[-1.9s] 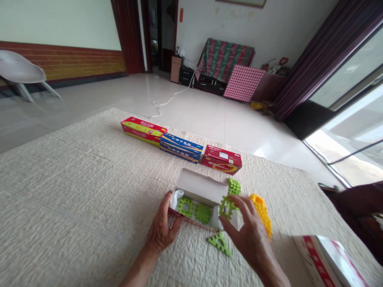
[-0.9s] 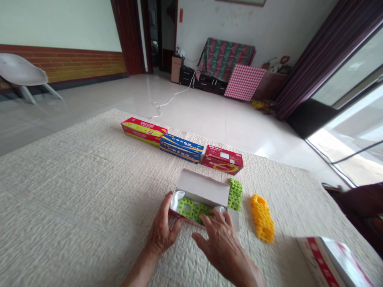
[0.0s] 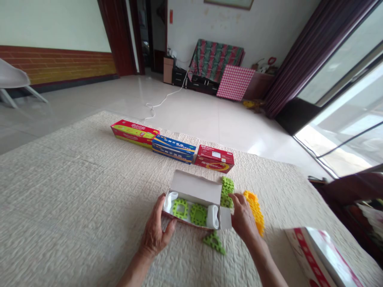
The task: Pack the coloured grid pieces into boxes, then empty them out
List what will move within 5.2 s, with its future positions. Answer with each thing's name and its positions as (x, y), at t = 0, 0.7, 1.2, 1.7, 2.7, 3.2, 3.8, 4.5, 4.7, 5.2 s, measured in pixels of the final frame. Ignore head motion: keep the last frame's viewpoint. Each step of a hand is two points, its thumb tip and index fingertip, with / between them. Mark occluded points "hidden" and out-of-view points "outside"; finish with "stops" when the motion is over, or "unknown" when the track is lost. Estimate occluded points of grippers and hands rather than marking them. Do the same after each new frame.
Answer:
red cardboard box with flip lid: (192, 207) (193, 208) (192, 204) (194, 207) (196, 202) (195, 202) (191, 189) stops
green square grid piece: (227, 201) (229, 197) (185, 207) (182, 187) stops
green square grid piece: hidden hidden hidden hidden hidden hidden hidden (240, 194) (228, 191) (201, 190)
left hand: (172, 218)/(163, 199) (173, 220)/(163, 199) (174, 219)/(163, 198) (174, 219)/(163, 198) (179, 212)/(167, 193) (177, 210)/(165, 190) (175, 196)/(163, 178) (165, 197)/(155, 181) (161, 199)/(155, 185) (160, 199)/(159, 189)
right hand: (232, 206)/(228, 195) (224, 202)/(233, 191) (182, 213)/(186, 197) (207, 205)/(208, 197) (228, 208)/(225, 194) (228, 214)/(228, 196) (222, 200)/(222, 184) (235, 194)/(241, 186) (223, 190)/(227, 180) (202, 193)/(200, 182)

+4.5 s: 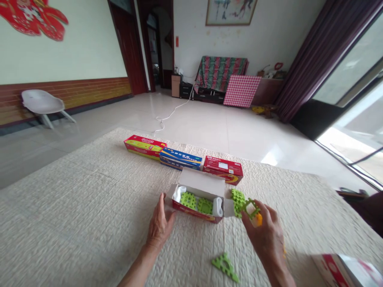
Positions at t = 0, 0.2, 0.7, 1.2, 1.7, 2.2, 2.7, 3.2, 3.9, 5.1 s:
green square grid piece: (251, 210) (237, 205) (208, 204) stops
green square grid piece: hidden hidden (239, 206) (239, 206) (239, 209) (248, 206) (202, 200) (197, 202) stops
green square grid piece: hidden hidden hidden hidden hidden hidden (238, 193) (238, 193) (237, 195) (216, 199)
left hand: (172, 210)/(162, 194) (168, 213)/(162, 198) (168, 213)/(167, 202) (168, 212)/(167, 202) (168, 212)/(167, 203) (168, 212)/(167, 203) (162, 213)/(166, 205) (163, 213)/(167, 206) (163, 213)/(167, 207) (156, 212)/(158, 203)
right hand: (244, 209)/(251, 200) (231, 205)/(234, 193) (209, 207)/(207, 195) (238, 218)/(236, 213) (239, 215)/(241, 202) (242, 209)/(249, 198) (201, 206)/(201, 191) (231, 203)/(229, 196) (238, 197)/(234, 192) (217, 205)/(216, 198)

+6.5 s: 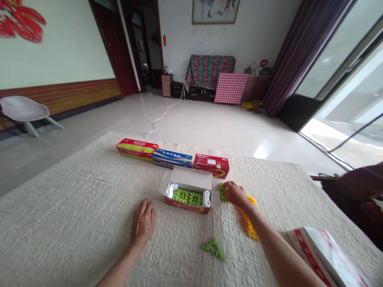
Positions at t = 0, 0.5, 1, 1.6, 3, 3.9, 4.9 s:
green gear-shaped grid piece: hidden (224, 194) (183, 193) stops
green gear-shaped grid piece: hidden hidden (225, 196) (225, 196) (195, 196) (196, 197) hidden
green gear-shaped grid piece: hidden hidden hidden hidden (227, 198) (228, 195) (194, 196)
left hand: (151, 209)/(152, 203) (159, 216)/(156, 207) stops

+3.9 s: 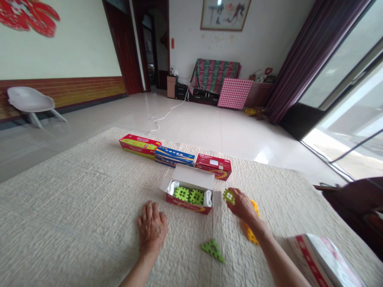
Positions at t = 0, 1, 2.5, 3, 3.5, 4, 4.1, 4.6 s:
red cardboard box with flip lid: (190, 195) (190, 195) (190, 195) (190, 195) (193, 198) (207, 230) stops
green triangular grid piece: (212, 249) (212, 249) (198, 194) (194, 196) hidden hidden hidden hidden
green gear-shaped grid piece: (229, 197) (195, 195) hidden hidden hidden hidden hidden hidden
left hand: (160, 212)/(156, 205) (160, 212)/(156, 205) (160, 213)/(155, 204) (157, 211)/(156, 202) (168, 190)/(170, 187) (180, 230)/(183, 215) (182, 229)/(185, 216) (179, 226)/(185, 217)
right hand: (230, 200)/(226, 189) (241, 208)/(238, 201) (201, 198)/(199, 191) (225, 204)/(226, 197) (217, 204)/(216, 193) (230, 254)/(229, 236) (233, 245)/(230, 234) (232, 232)/(237, 212)

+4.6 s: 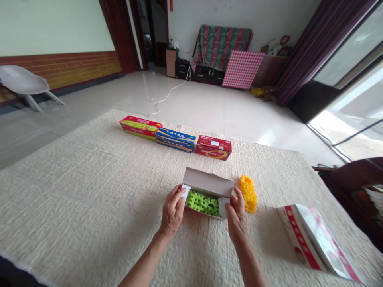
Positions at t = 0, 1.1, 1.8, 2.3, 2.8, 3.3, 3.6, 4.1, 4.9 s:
red cardboard box with flip lid: (205, 200) (204, 202) (207, 200) (205, 201) (205, 202) (205, 202) (205, 201) (206, 188) (208, 184)
left hand: (181, 197)/(186, 190) (177, 200)/(180, 187) (182, 195)/(185, 185) (181, 199)/(185, 189) (181, 200)/(187, 193) (184, 194)/(185, 194) (183, 193)/(185, 188) (186, 184)/(184, 174) (189, 178)/(188, 169)
right hand: (228, 202)/(233, 187) (226, 212)/(225, 200) (226, 210)/(226, 198) (224, 213)/(225, 200) (224, 211)/(224, 200) (218, 206)/(223, 202) (217, 206)/(224, 200) (219, 194)/(228, 183) (218, 189)/(220, 177)

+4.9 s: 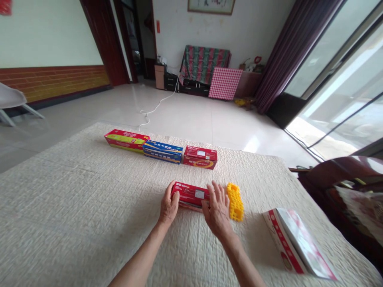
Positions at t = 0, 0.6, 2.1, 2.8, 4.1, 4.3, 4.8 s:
red cardboard box with flip lid: (194, 196) (190, 195) (231, 161) (235, 162) stops
white box with red stripes: (294, 241) (294, 241) (294, 241) (294, 241) (222, 193) (214, 185) (207, 186)
left hand: (176, 191)/(175, 182) (170, 186)/(172, 183) (188, 183)/(189, 180) (188, 183)/(189, 180) (187, 183)/(188, 180) (188, 184)/(188, 180) (190, 187)/(189, 179)
right hand: (204, 200)/(206, 187) (203, 207)/(198, 199) (240, 167)/(237, 160) (255, 208)/(262, 198) (217, 199)/(212, 182) (210, 193)/(207, 176) (217, 199)/(221, 179)

